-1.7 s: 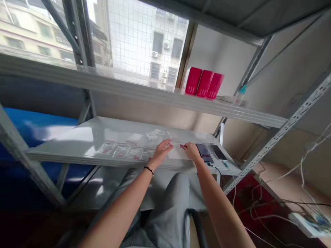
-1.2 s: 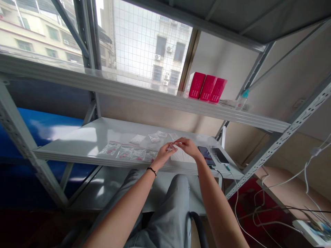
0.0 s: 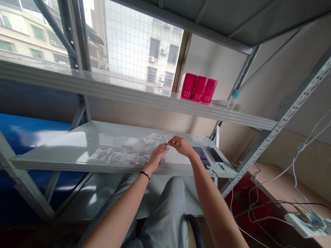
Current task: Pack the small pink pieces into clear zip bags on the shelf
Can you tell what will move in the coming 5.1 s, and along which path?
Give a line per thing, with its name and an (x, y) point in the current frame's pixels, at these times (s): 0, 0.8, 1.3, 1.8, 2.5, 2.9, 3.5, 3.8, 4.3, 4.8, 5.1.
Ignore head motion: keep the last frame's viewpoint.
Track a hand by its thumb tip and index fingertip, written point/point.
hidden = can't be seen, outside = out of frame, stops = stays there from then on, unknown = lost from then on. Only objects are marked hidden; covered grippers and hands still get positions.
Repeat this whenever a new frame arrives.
clear zip bag: (163, 154) (151, 190) (135, 221) (140, 219) (138, 220) (138, 222) (136, 232) (123, 217) (109, 155) (119, 157) (119, 157)
clear zip bag: (130, 142) (130, 142) (130, 142) (130, 142) (130, 142) (130, 142) (130, 142) (130, 142) (130, 142) (131, 143) (137, 156)
small pink pieces: (168, 143) hidden hidden hidden hidden (138, 230) (129, 228) (124, 227) hidden hidden hidden
left hand: (168, 147)/(169, 146) (153, 177)/(151, 182) (134, 212)/(130, 218) (135, 210)/(133, 217) (134, 209)/(133, 215) (135, 210)/(134, 218) (139, 216)/(136, 226) (128, 196)/(125, 205) (117, 148)/(115, 148) (130, 143)/(129, 146) (136, 155)/(140, 152)
right hand: (170, 143)/(167, 144) (160, 181)/(159, 178) (137, 213)/(141, 220) (146, 209)/(147, 216) (146, 208)/(147, 213) (146, 208)/(147, 214) (142, 216)/(146, 223) (157, 201)/(160, 209) (170, 191)/(173, 199) stops

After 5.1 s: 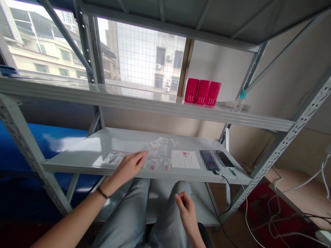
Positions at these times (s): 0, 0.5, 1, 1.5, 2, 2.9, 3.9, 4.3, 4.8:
clear zip bag: (144, 161) (148, 216) (147, 217) (144, 219) (144, 226) (173, 154) stops
small pink pieces: hidden (186, 155) (186, 155) (186, 155) (186, 155) (185, 152) (183, 148) (181, 144) (183, 152)
right hand: (176, 196)/(178, 205) (149, 233)/(141, 234) (146, 240)/(139, 228) (148, 241)/(139, 229) (153, 243)/(141, 238) (186, 154)/(185, 154) (184, 147)/(182, 149) (182, 144)/(180, 146) (185, 153)/(183, 154)

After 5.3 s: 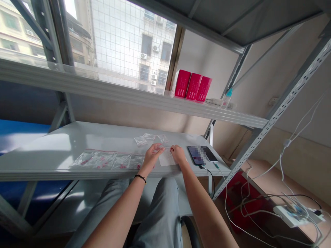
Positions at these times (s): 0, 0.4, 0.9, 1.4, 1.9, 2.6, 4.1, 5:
clear zip bag: (158, 154) (156, 155) (156, 155) (157, 155) (156, 189) (129, 232) (137, 161) (137, 161)
clear zip bag: (140, 141) (140, 141) (140, 141) (140, 141) (140, 141) (140, 141) (147, 137) (130, 225)
small pink pieces: (171, 149) (172, 147) (158, 143) hidden hidden (126, 246) (138, 167) (138, 167)
left hand: (164, 148)/(162, 145) (162, 146)/(162, 145) (161, 147)/(162, 145) (159, 146)/(161, 146) (154, 177)/(155, 183) (128, 223)/(125, 234) (144, 141)/(145, 144) (127, 243)/(134, 216)
right hand: (172, 149)/(170, 150) (173, 145)/(171, 147) (159, 143)/(158, 147) (163, 148)/(162, 150) (163, 182)/(162, 188) (133, 224)/(135, 232) (154, 201)/(156, 208) outside/(119, 242)

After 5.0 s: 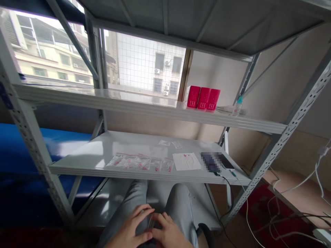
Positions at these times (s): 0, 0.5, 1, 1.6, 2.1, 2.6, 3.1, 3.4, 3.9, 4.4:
clear zip bag: (152, 220) (155, 221) (173, 155) (174, 158) (174, 159) (175, 158) (174, 159) (175, 158) (178, 161) (154, 223)
small pink pieces: (187, 156) (187, 156) (185, 154) (184, 154) (185, 149) (185, 147) (186, 151) (178, 147) (177, 168) (150, 234)
left hand: (150, 235)/(155, 213) (153, 234)/(156, 214) (178, 151)/(177, 148) (180, 154)/(180, 153) (180, 154)/(179, 154) (180, 154)/(179, 153) (180, 153)/(178, 151) (179, 152)/(178, 149) (179, 152)/(179, 155) (154, 208)/(152, 217)
right hand: (153, 245)/(143, 235) (168, 221)/(158, 217) (185, 155)/(185, 155) (182, 155)/(184, 156) (185, 149)/(185, 152) (185, 147)/(183, 150) (186, 150)/(185, 152) (181, 147)/(177, 148) (181, 155)/(181, 156) (162, 212)/(164, 219)

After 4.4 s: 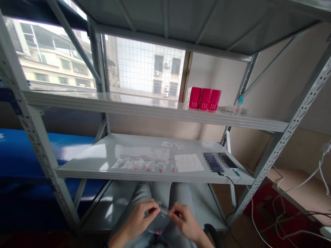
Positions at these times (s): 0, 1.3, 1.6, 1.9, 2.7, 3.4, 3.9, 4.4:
clear zip bag: (161, 222) (159, 228) (158, 226) (145, 196) (131, 159) (122, 165) hidden hidden
clear zip bag: hidden hidden hidden hidden hidden hidden (127, 159) (128, 173)
small pink pieces: (158, 233) hidden (158, 235) (147, 208) hidden hidden hidden hidden
left hand: (160, 208)/(159, 217) (160, 217)/(154, 228) (159, 214)/(150, 224) (141, 179)/(137, 187) (135, 154)/(136, 151) (132, 159)/(128, 160) (132, 156)/(132, 157) (132, 168)/(134, 168)
right hand: (168, 211)/(171, 218) (163, 218)/(168, 227) (163, 215)/(166, 225) (177, 202)/(179, 211) (178, 209)/(179, 214) (179, 206)/(178, 213) (178, 206)/(177, 214) (172, 199)/(169, 194)

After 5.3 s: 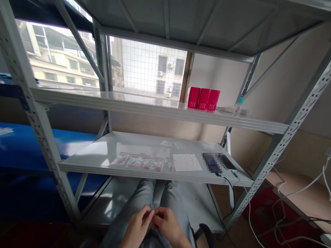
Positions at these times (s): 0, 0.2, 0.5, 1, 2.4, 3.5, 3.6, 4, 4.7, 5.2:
clear zip bag: (154, 215) (154, 217) (154, 219) (154, 215) (155, 220) (157, 189) (158, 185) (159, 151) (157, 149) (157, 149)
left hand: (155, 211)/(152, 221) (156, 212)/(153, 223) (157, 212)/(154, 222) (154, 212)/(155, 218) (153, 215)/(153, 226) (165, 185)/(159, 177) (163, 183)/(160, 177) (159, 148)/(158, 150) (163, 159)/(164, 158) (171, 173)/(173, 177)
right hand: (150, 214)/(150, 221) (152, 220)/(152, 225) (153, 219)/(153, 227) (153, 215)/(152, 223) (156, 225)/(151, 225) (164, 190)/(158, 189) (165, 189)/(158, 189) (194, 161)/(191, 171) (182, 155)/(183, 156) (183, 154)/(183, 156)

